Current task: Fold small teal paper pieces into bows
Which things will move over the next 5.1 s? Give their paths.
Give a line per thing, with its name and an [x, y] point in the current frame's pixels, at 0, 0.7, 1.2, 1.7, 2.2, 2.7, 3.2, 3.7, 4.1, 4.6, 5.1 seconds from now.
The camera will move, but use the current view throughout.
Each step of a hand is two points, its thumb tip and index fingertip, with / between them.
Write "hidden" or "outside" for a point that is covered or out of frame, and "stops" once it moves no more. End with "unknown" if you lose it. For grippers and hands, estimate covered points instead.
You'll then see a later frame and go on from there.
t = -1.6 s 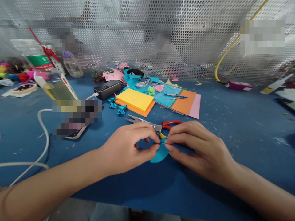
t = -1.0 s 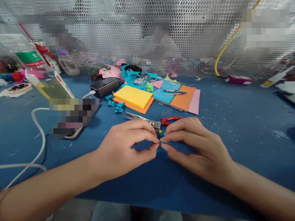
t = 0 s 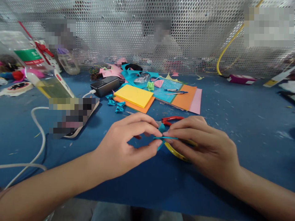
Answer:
small teal paper piece: [162, 136] [161, 136] [160, 134] [160, 132] [161, 130] [164, 140] [163, 150] [164, 150] [163, 150] [160, 140] [160, 144]
left hand: [156, 140]/[161, 138] [156, 140]/[161, 143] [155, 137]/[159, 142] [154, 137]/[159, 140] [154, 134]/[157, 136] [159, 139]/[165, 136] [160, 141]/[164, 142] [161, 140]/[161, 144] [158, 140]/[161, 145] [158, 139]/[160, 145] [157, 138]/[159, 141]
right hand: [168, 137]/[165, 138] [166, 143]/[165, 145] [165, 140]/[164, 141] [168, 139]/[166, 141] [170, 136]/[170, 139] [166, 139]/[167, 143] [166, 142]/[168, 148] [167, 141]/[170, 149] [164, 142]/[168, 149] [163, 139]/[162, 143] [164, 138]/[163, 141]

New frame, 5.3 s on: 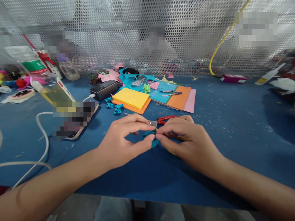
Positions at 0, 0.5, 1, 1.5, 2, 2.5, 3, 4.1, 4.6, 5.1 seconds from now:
small teal paper piece: [153, 138] [154, 138] [155, 138] [156, 145] [155, 140] [154, 141] [153, 140] [150, 159] stops
left hand: [151, 136]/[155, 133] [152, 135]/[156, 134] [153, 135]/[154, 135] [155, 144]/[151, 141] [152, 141]/[156, 140] [152, 142]/[153, 143] [150, 141]/[151, 145] [154, 150]/[147, 150] [149, 154]/[148, 152] [148, 154]/[148, 154]
right hand: [158, 134]/[159, 140] [160, 134]/[160, 138] [160, 137]/[161, 139] [158, 140]/[159, 144] [161, 137]/[161, 140] [159, 141]/[157, 143] [158, 142]/[157, 144] [154, 146]/[146, 145] [155, 149]/[152, 150] [157, 148]/[154, 152]

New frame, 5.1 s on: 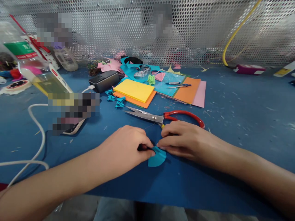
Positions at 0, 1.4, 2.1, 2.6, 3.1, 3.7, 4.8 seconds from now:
small teal paper piece: [157, 157] [158, 157] [160, 157] [160, 157] [160, 156] [159, 151] [170, 146]
left hand: [154, 152]/[153, 152] [154, 153]/[151, 155] [155, 153]/[155, 155] [156, 155]/[155, 153] [156, 155]/[154, 154] [161, 144]/[157, 147] [165, 139]/[172, 137]
right hand: [165, 147]/[160, 150] [169, 148]/[161, 150] [168, 147]/[165, 152] [167, 147]/[165, 151] [168, 147]/[167, 151] [166, 141]/[165, 142] [177, 135]/[180, 142]

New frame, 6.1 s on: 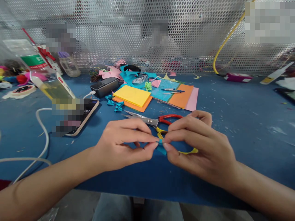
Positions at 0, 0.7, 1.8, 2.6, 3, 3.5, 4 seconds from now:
small teal paper piece: [161, 147] [161, 147] [156, 140] [159, 142] [157, 143] [156, 133] [155, 141]
left hand: [155, 143]/[160, 143] [157, 146]/[160, 146] [155, 143]/[155, 144] [152, 142]/[158, 144] [150, 143]/[155, 140] stops
right hand: [167, 139]/[169, 145] [166, 140]/[168, 147] [160, 140]/[159, 143] [163, 137]/[162, 142] [162, 142]/[160, 146] [161, 136]/[161, 142] [160, 142]/[159, 142]

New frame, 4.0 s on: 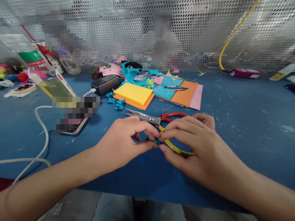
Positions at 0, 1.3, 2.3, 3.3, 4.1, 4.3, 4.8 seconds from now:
small teal paper piece: [157, 141] [161, 137] [162, 131] [163, 133] [161, 130] [160, 131] [158, 135]
right hand: [163, 142]/[162, 142] [166, 135]/[165, 139] [167, 135]/[166, 139] [167, 137]/[167, 143] [165, 136]/[164, 136] [165, 136]/[164, 137] [165, 138]/[164, 140]

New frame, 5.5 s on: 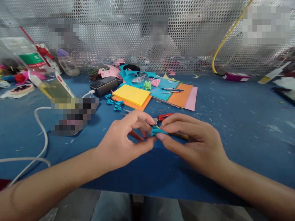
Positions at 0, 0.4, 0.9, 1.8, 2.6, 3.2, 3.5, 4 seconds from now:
left hand: [152, 137]/[152, 126] [147, 130]/[155, 126] [154, 136]/[151, 134] [154, 134]/[155, 131] [158, 140]/[155, 138] [149, 134]/[162, 133] [155, 137]/[158, 133] [156, 140]/[152, 139]
right hand: [159, 134]/[160, 136] [161, 133]/[160, 137] [161, 138]/[160, 141] [162, 135]/[162, 140] [163, 137]/[159, 142] [164, 136]/[159, 141] [164, 135]/[159, 140] [160, 139]/[157, 149]

